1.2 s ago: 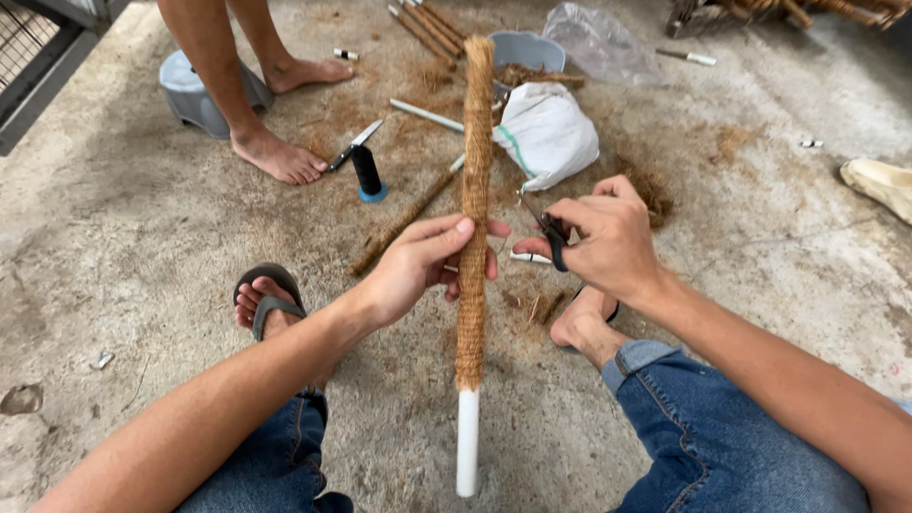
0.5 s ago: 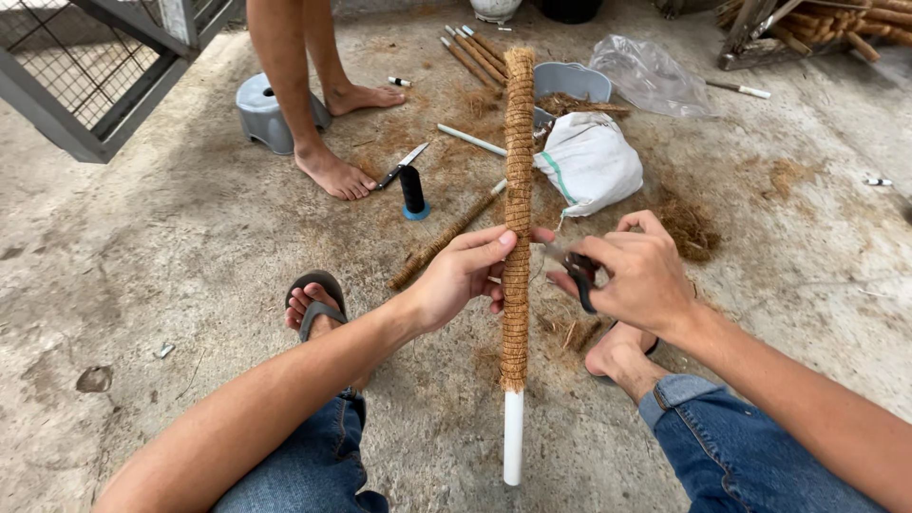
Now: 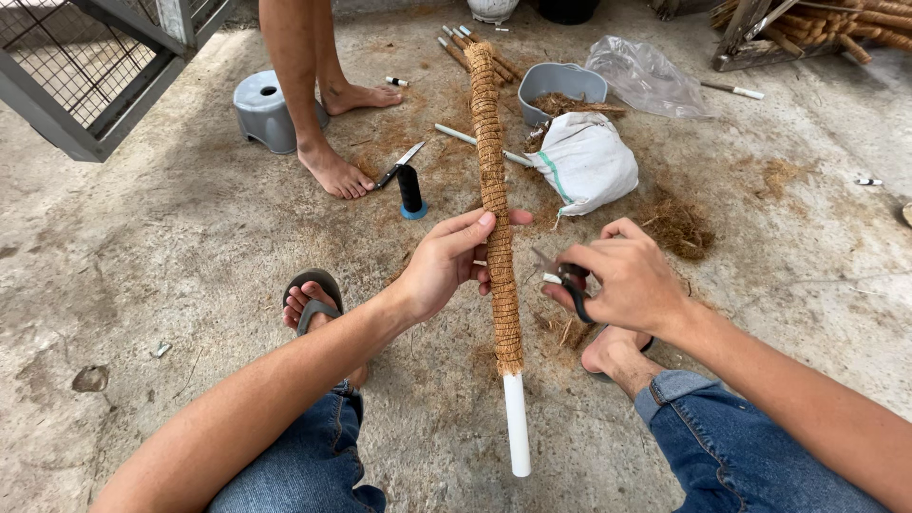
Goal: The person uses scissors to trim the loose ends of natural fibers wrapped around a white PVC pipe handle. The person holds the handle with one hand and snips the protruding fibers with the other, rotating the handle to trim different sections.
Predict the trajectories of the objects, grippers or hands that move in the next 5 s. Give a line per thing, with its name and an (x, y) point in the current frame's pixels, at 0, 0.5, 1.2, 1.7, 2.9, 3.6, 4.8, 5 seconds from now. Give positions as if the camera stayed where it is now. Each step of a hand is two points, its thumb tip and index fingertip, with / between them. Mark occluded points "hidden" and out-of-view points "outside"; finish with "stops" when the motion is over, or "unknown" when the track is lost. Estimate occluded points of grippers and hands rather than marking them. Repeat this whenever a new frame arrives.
fiber-wrapped white PVC pipe: (499, 254) (503, 253) (518, 249) (522, 246) (491, 232) (489, 232) (498, 234) (512, 235)
black-handled scissors: (567, 276) (563, 270) (568, 275) (572, 277) (557, 291) (566, 283) (540, 257) (543, 258)
left hand: (487, 213)/(526, 220) (494, 214)/(530, 221) (508, 215)/(535, 224) (503, 214)/(519, 223) (484, 212)/(492, 227) (486, 213)/(492, 228) (513, 223)/(486, 235) (524, 228)/(501, 237)
right hand: (544, 291)/(565, 272) (543, 283)/(565, 264) (551, 291)/(564, 264) (557, 296)/(569, 266) (583, 291)/(574, 275) (584, 277)/(577, 269) (513, 286)/(527, 262) (511, 282)/(528, 261)

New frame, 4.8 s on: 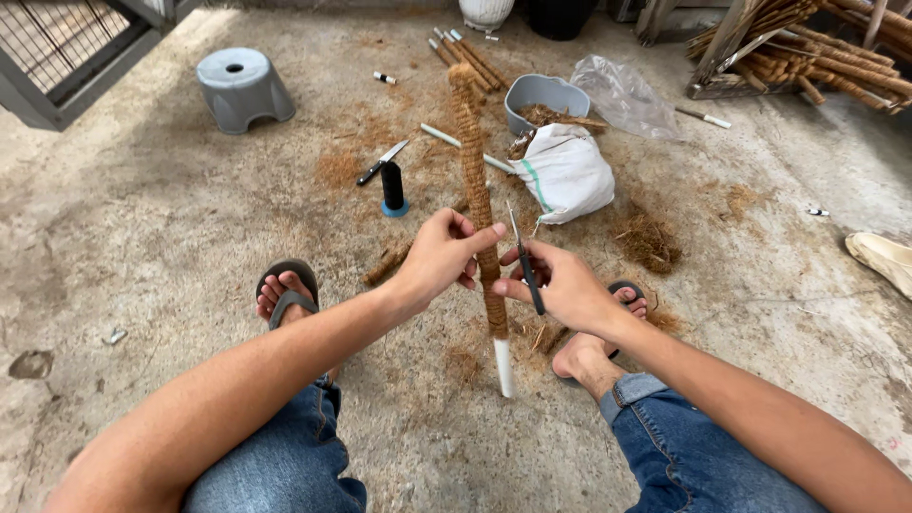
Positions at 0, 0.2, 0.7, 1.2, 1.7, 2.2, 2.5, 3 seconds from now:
fiber-wrapped white PVC pipe: (483, 235) (497, 237) (513, 243) (489, 240) (509, 273) (463, 269) (393, 202) (364, 196)
black-handled scissors: (523, 259) (526, 261) (533, 256) (546, 266) (560, 247) (557, 269) (563, 275) (622, 335)
left hand: (499, 225)/(471, 235) (509, 230)/(486, 238) (484, 235)/(488, 233) (495, 243)/(494, 247) (517, 264)/(510, 266) (466, 267)/(467, 270) (402, 219)/(396, 213) (357, 216)/(354, 192)
right hand: (496, 287)/(509, 264) (495, 283)/(511, 263) (512, 279)/(524, 271) (521, 299)/(532, 268) (533, 274)/(559, 236) (537, 288)/(564, 276) (550, 295)/(569, 281) (612, 344)/(611, 334)

